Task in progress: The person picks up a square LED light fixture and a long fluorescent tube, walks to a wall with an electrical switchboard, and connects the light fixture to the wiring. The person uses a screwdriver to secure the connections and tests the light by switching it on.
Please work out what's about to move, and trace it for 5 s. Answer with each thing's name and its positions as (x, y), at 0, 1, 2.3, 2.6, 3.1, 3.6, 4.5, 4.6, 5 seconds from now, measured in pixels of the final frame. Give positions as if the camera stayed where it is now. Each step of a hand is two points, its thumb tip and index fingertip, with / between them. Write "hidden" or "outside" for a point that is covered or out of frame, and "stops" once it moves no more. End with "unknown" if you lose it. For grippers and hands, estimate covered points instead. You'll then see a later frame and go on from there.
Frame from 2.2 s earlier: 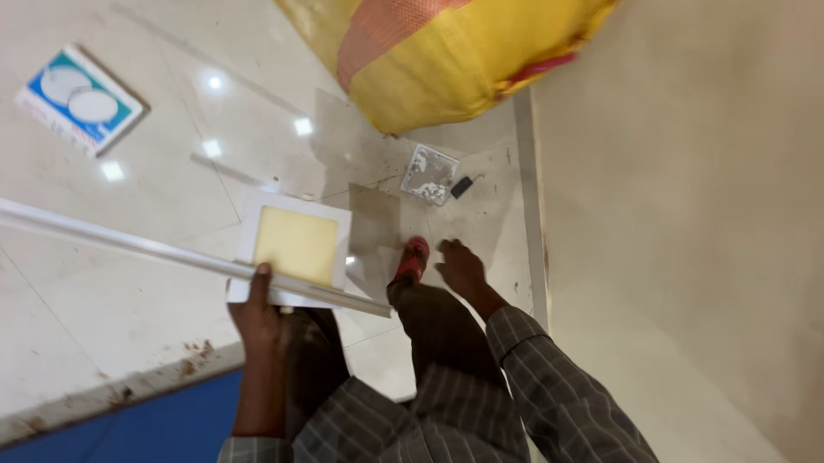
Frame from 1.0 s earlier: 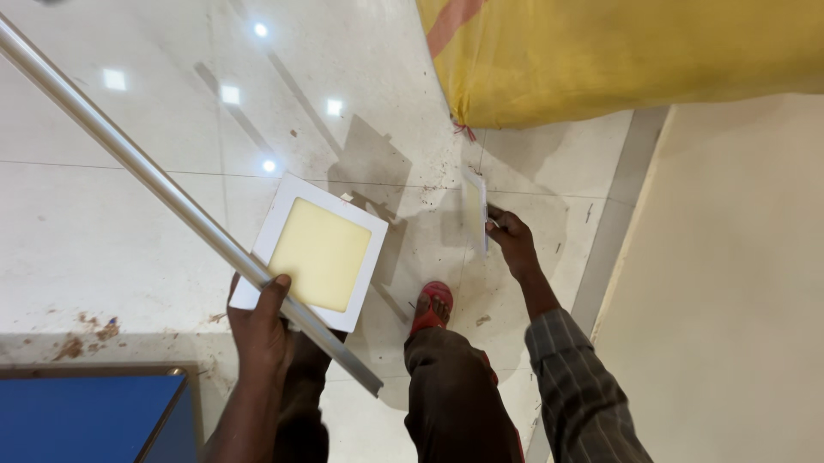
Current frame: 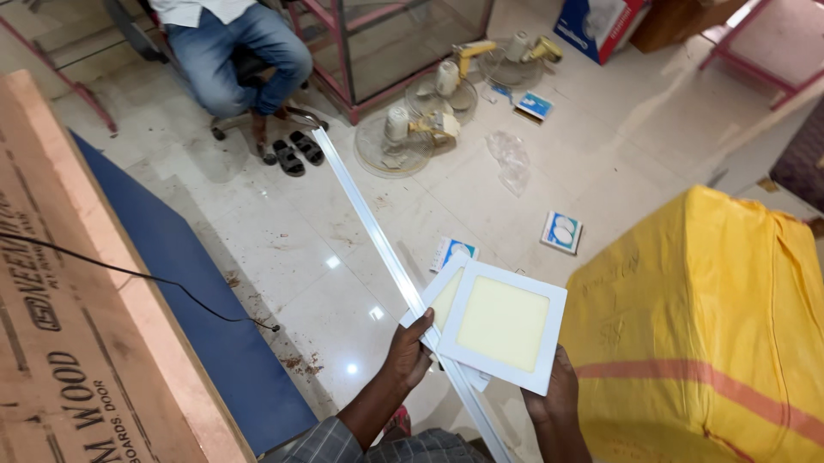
square white LED panel light: (444, 304) (514, 121) outside outside (592, 17) outside outside outside outside
square white LED panel light: (503, 324) (552, 148) (589, 35) (601, 10) outside outside outside outside outside
long silver aluminium channel: (406, 286) (467, 138) outside outside outside outside outside outside outside
left hand: (429, 313)/(440, 310) (497, 149)/(512, 153) outside/(552, 13) outside/(567, 3) outside outside outside outside outside
right hand: (547, 343)/(538, 332) (570, 154)/(559, 154) (608, 28)/(603, 34) outside/(619, 7) outside outside outside outside outside

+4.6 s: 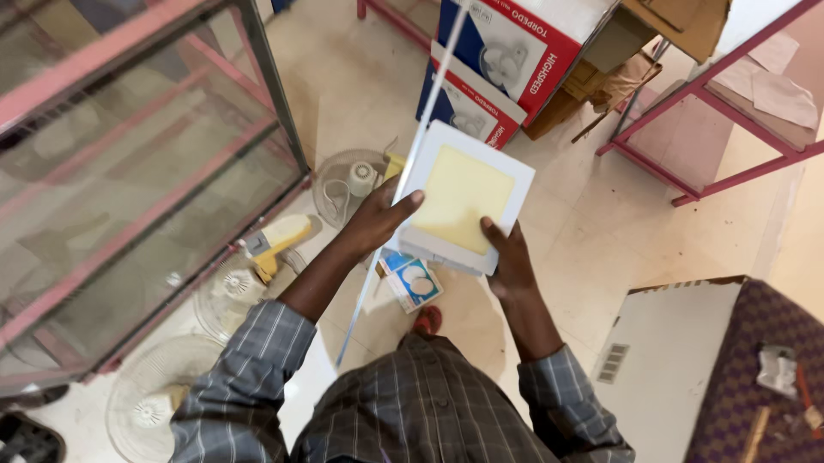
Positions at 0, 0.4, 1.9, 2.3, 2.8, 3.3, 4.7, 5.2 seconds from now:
square white LED panel light: (438, 257) (454, 164) (720, 103) (772, 74) outside outside outside outside
square white LED panel light: (466, 197) (491, 120) (759, 125) (804, 99) outside outside outside outside
long silver aluminium channel: (407, 167) (448, 73) (803, 20) (813, 2) outside hidden hidden hidden
left hand: (422, 195)/(425, 178) (442, 104)/(449, 105) (708, 64)/(698, 58) (761, 36)/(759, 24) outside outside outside outside
right hand: (484, 222)/(483, 205) (506, 135)/(507, 125) (776, 139)/(763, 139) (817, 112)/(805, 115) outside outside outside outside

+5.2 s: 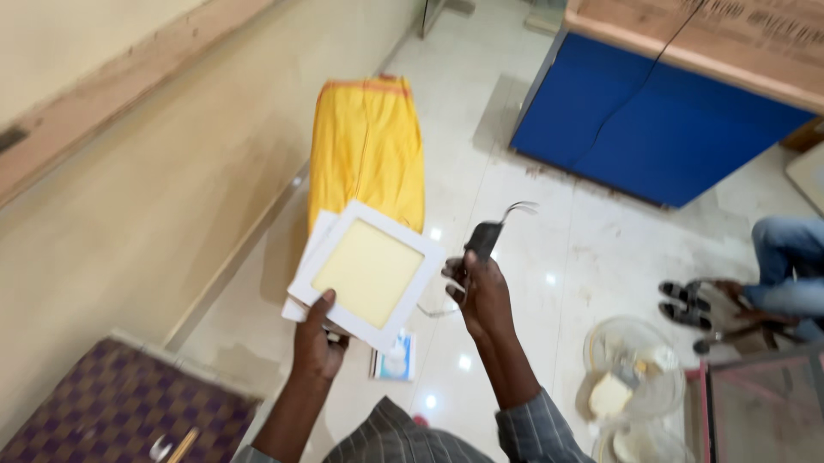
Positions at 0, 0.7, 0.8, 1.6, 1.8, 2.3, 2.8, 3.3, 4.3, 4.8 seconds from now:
square white LED panel light: (314, 251) (380, 216) (379, 220) outside outside outside outside outside outside outside
square white LED panel light: (367, 273) (467, 234) (473, 239) (259, 430) outside outside outside outside outside outside
small dark LED driver with wires: (483, 242) (536, 201) (540, 200) (302, 343) (218, 407) outside outside outside outside outside
left hand: (329, 295)/(326, 284) (430, 238)/(414, 225) (424, 247)/(416, 236) outside outside outside unknown
right hand: (468, 254)/(464, 251) (520, 223)/(515, 211) (525, 222)/(519, 211) (297, 374)/(292, 368) (220, 437)/(212, 432) outside outside outside outside outside

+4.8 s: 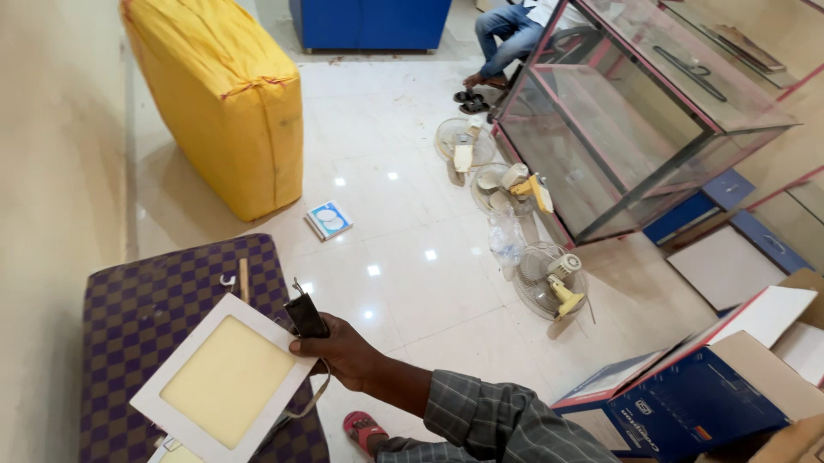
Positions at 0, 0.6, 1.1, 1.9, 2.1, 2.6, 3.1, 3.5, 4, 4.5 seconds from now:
square white LED panel light: (178, 454) (193, 440) (204, 431) (204, 431) (204, 431) (204, 431) (204, 431) hidden hidden hidden
square white LED panel light: (227, 379) outside outside hidden hidden hidden hidden hidden hidden hidden
small dark LED driver with wires: (306, 319) (161, 428) outside hidden hidden hidden hidden hidden hidden hidden
left hand: (150, 421)/(160, 406) outside outside unknown
right hand: (293, 346)/(294, 330) outside outside unknown

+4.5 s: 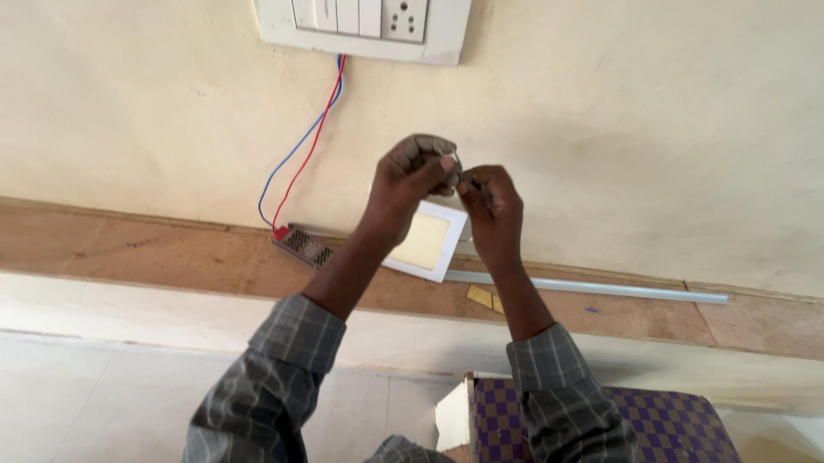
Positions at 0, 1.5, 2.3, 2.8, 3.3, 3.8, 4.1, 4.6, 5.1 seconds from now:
square white LED panel light: (421, 239) (421, 239) (421, 239) (421, 239) (402, 270) (417, 274) (409, 277) (418, 264) (415, 258)
small dark LED driver with wires: (472, 192) (439, 174) (454, 152) (439, 142) (423, 121) (434, 126) (477, 146) (494, 204) (494, 212)
left hand: (449, 158)/(451, 152) (400, 132)/(398, 124) (376, 75)/(374, 12) (374, 101)/(369, 63) (390, 136)/(382, 108) (375, 333)/(376, 287) (353, 299)/(355, 287) (396, 228)/(397, 214) (391, 225)/(392, 192)
right hand: (460, 179)/(466, 180) (429, 158)/(435, 162) (449, 130)/(454, 134) (440, 114)/(446, 113) (423, 82)/(429, 85) (437, 88)/(442, 92) (489, 108)/(496, 110) (482, 197)/(490, 196) (481, 201)/(486, 202)

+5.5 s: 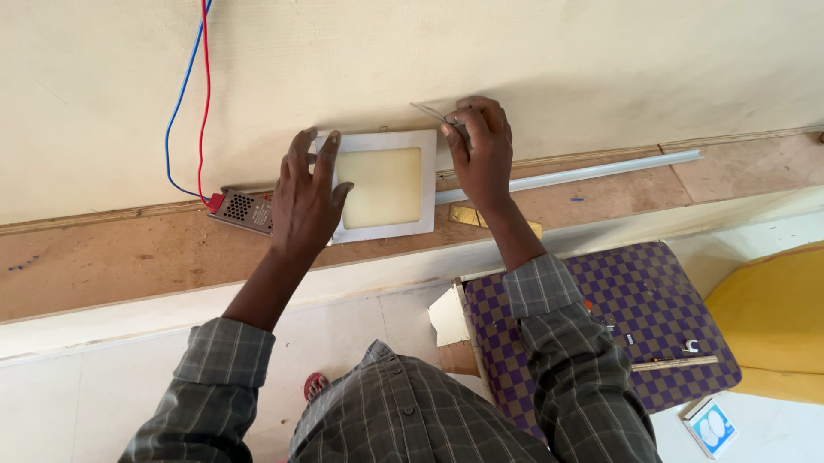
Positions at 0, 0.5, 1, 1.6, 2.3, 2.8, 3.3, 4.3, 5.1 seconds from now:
square white LED panel light: (379, 186) (376, 187) (375, 192) (427, 169) (754, 234) (587, 346) (565, 357) (529, 355) hidden
small dark LED driver with wires: (463, 131) (459, 151) (480, 152) (542, 171) (773, 300) hidden hidden hidden hidden
left hand: (349, 186)/(333, 134) (348, 189)/(325, 135) (348, 194)/(312, 142) (395, 173)/(397, 156) (770, 222)/(768, 185) (613, 312)/(603, 309) (576, 326)/(569, 322) (548, 357)/(520, 341) outside
right hand: (445, 125)/(454, 121) (448, 146)/(458, 131) (459, 177)/(484, 158) (492, 194)/(501, 187) outside (640, 375)/(642, 374) (608, 399)/(620, 397) (624, 410)/(623, 401) outside

